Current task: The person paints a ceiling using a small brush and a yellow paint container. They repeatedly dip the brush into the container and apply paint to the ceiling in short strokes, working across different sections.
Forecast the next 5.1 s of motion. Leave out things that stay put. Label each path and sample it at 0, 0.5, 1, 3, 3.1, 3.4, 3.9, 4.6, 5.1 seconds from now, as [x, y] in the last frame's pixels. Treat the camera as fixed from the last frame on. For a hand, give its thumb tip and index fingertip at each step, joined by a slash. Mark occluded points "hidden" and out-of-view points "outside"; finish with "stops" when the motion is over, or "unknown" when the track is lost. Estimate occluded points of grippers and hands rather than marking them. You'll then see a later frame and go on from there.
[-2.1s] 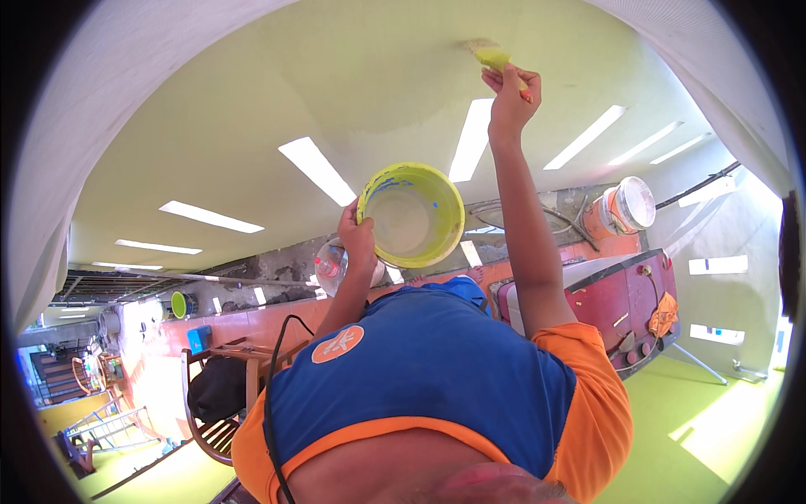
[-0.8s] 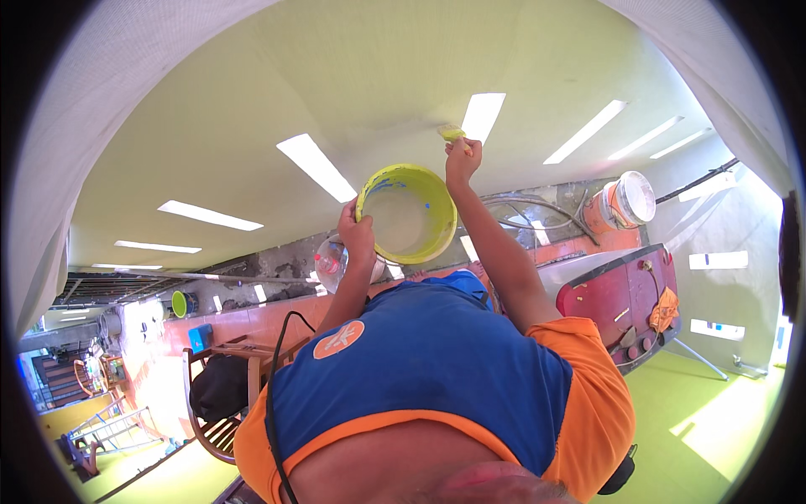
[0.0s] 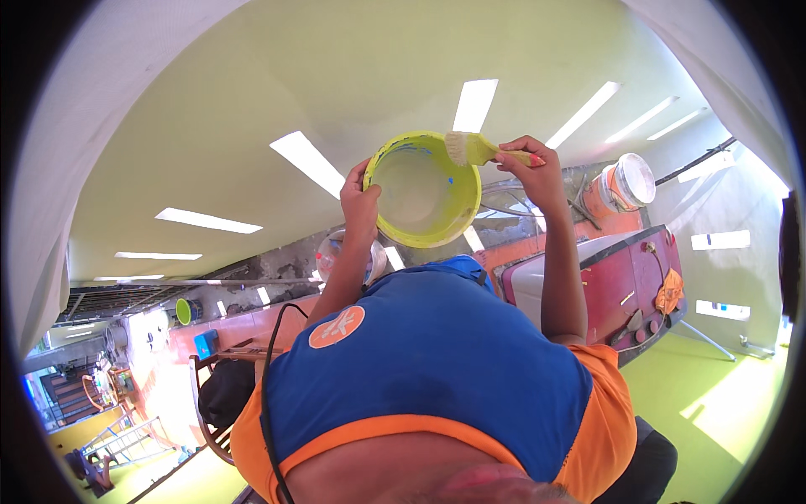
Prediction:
yellow-green paint bucket: [422, 189] [460, 192] [460, 198] [456, 200] [457, 200] [457, 190] [457, 207] [428, 218] [408, 222]
yellow-green paintbrush: [481, 151] [459, 188] [452, 204] [510, 180] [514, 177] [553, 100] [554, 26] [557, 16] [530, 54]
left hand: [379, 190]/[373, 160] [417, 179]/[419, 146] [416, 185]/[417, 152] [412, 196]/[408, 167] [413, 196]/[409, 166] [416, 192]/[407, 163] [416, 216]/[402, 188] [384, 224]/[375, 196] [365, 227]/[359, 199]
right hand: [499, 153]/[501, 151] [465, 189]/[469, 180] [455, 204]/[456, 195] [538, 192]/[531, 190] [542, 189]/[534, 186] [572, 123]/[565, 119] [565, 49]/[563, 49] [570, 36]/[569, 38] [545, 61]/[546, 64]

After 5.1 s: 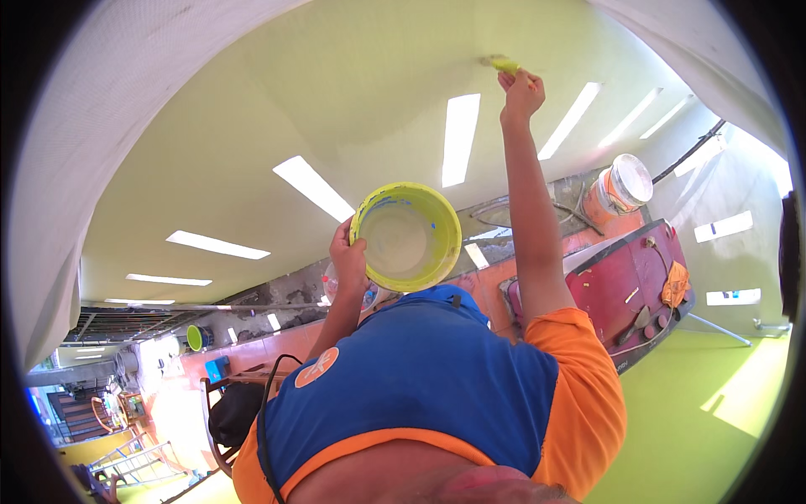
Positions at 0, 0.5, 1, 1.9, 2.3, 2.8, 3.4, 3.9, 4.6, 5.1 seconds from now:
yellow-green paint bucket: [405, 237] [401, 239] [402, 240] [403, 239] [407, 237] [415, 232] [418, 231] [418, 230] [420, 227] [426, 230]
yellow-green paintbrush: [506, 66] [500, 104] [503, 56] [501, 119] [543, 17] [500, 113] [502, 122] [527, 29] [545, 13] [519, 110]
left hand: [364, 243]/[358, 217] [360, 243]/[354, 219] [360, 244]/[355, 220] [364, 244]/[357, 219] [367, 242]/[360, 217] [374, 238]/[366, 212] [377, 236]/[369, 210] [378, 235]/[370, 209] [380, 232]/[372, 207] [386, 233]/[378, 207]
right hand: [521, 70]/[522, 73] [512, 105]/[512, 106] [517, 69]/[517, 71] [513, 119]/[513, 120] [556, 36]/[558, 39] [512, 112]/[513, 114] [510, 123]/[511, 125] [542, 51]/[543, 53] [557, 31]/[559, 34] [531, 112]/[530, 115]

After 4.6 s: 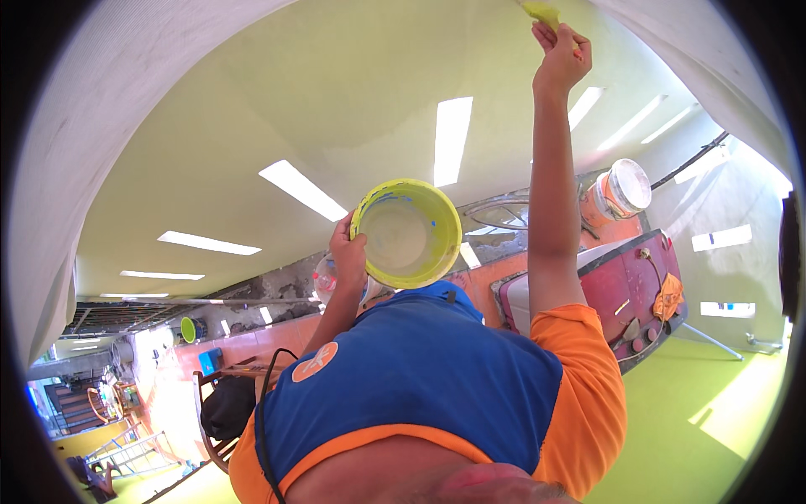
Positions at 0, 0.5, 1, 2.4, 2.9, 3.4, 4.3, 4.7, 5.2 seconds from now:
yellow-green paint bucket: [405, 233] [411, 236] [410, 235] [405, 236] [402, 239] [402, 242] [400, 246] [399, 251] [399, 252]
yellow-green paintbrush: [544, 14] [514, 114] [556, 10] [534, 10] [500, 52] [486, 121] [492, 115] [490, 116] [499, 96]
left hand: [364, 238]/[357, 212] [370, 239]/[363, 212] [370, 237]/[362, 211] [364, 240]/[358, 213] [361, 244]/[356, 217] [361, 244]/[355, 218] [360, 248]/[354, 223] stops
right hand: [557, 34]/[558, 37] [526, 116]/[526, 119] [567, 25]/[568, 29] [540, 20]/[542, 24] [516, 64]/[516, 67] [498, 125]/[498, 127] [504, 118]/[504, 121] [500, 127]/[500, 130] [511, 111]/[511, 113]

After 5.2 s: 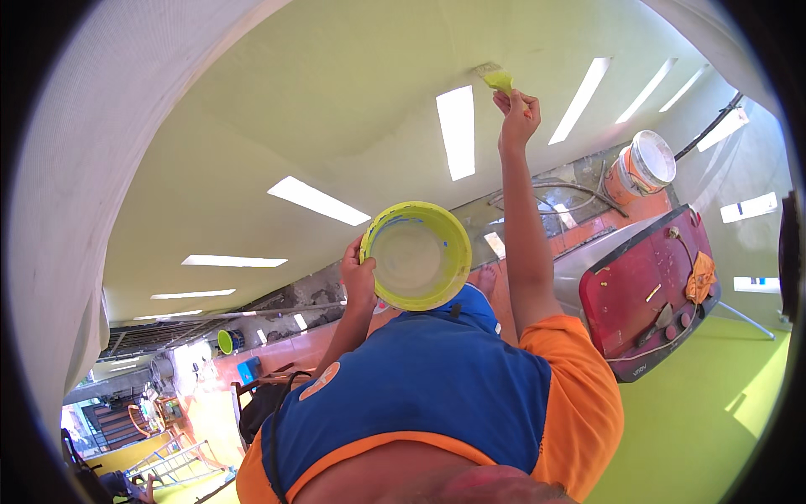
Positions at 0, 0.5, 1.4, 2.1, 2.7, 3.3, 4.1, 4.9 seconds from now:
yellow-green paintbrush: [499, 81] [497, 130] [513, 51] [505, 129] [482, 27] outside outside [517, 29]
right hand: [514, 95]/[515, 97] [506, 129]/[508, 132] [530, 55]/[531, 60] [513, 131]/[512, 134] [501, 46]/[499, 48] outside outside/[525, 1] [535, 50]/[534, 53]

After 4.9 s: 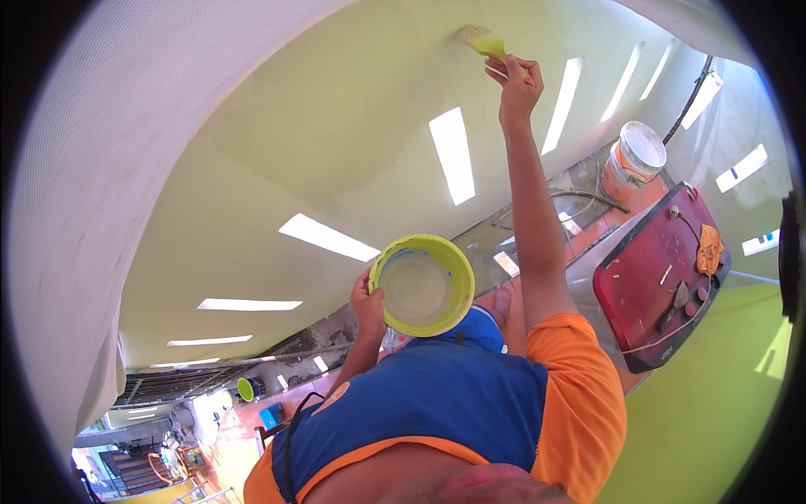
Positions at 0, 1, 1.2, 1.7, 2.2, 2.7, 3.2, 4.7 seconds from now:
yellow-green paint bucket: [422, 285] [437, 270] [443, 259] [491, 233] [539, 208] [538, 206] [537, 205] [525, 207]
yellow-green paintbrush: [490, 47] [497, 71] [497, 142] [558, 148] [539, 196] [527, 191] [523, 216] [542, 202]
left hand: [383, 293]/[376, 269] [397, 280]/[387, 255] [403, 274]/[390, 250] [451, 247]/[436, 220] [499, 213]/[488, 184] [498, 213]/[486, 183] [497, 214]/[484, 184] [486, 218]/[472, 194]
right hand: [509, 63]/[510, 66] [511, 84]/[512, 86] [506, 140]/[507, 143] [581, 150]/[577, 148] [547, 193]/[544, 185] [530, 194]/[528, 188] [526, 214]/[522, 210] [543, 203]/[543, 200]

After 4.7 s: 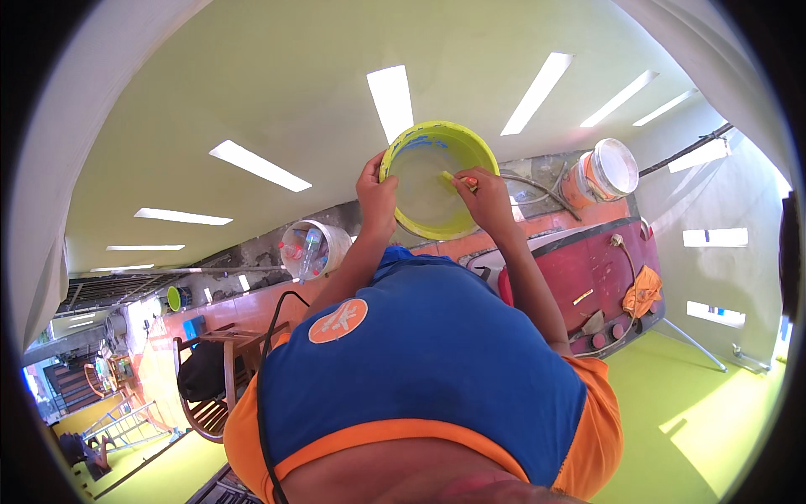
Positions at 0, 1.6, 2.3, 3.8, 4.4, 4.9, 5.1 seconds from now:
yellow-green paint bucket: [440, 180] [378, 169] [383, 166] stops
yellow-green paintbrush: [457, 180] [490, 20] [497, 0] outside [502, 14] [481, 89] [498, 29]
left hand: [395, 180]/[389, 153] [336, 167]/[332, 142] [341, 163]/[340, 137] [344, 164]/[343, 138] stops
right hand: [457, 182]/[460, 179] [507, 43]/[503, 40] [514, 18]/[508, 14] [515, 12]/[506, 7] [522, 30]/[516, 26] [497, 87]/[494, 85] [517, 44]/[513, 41]

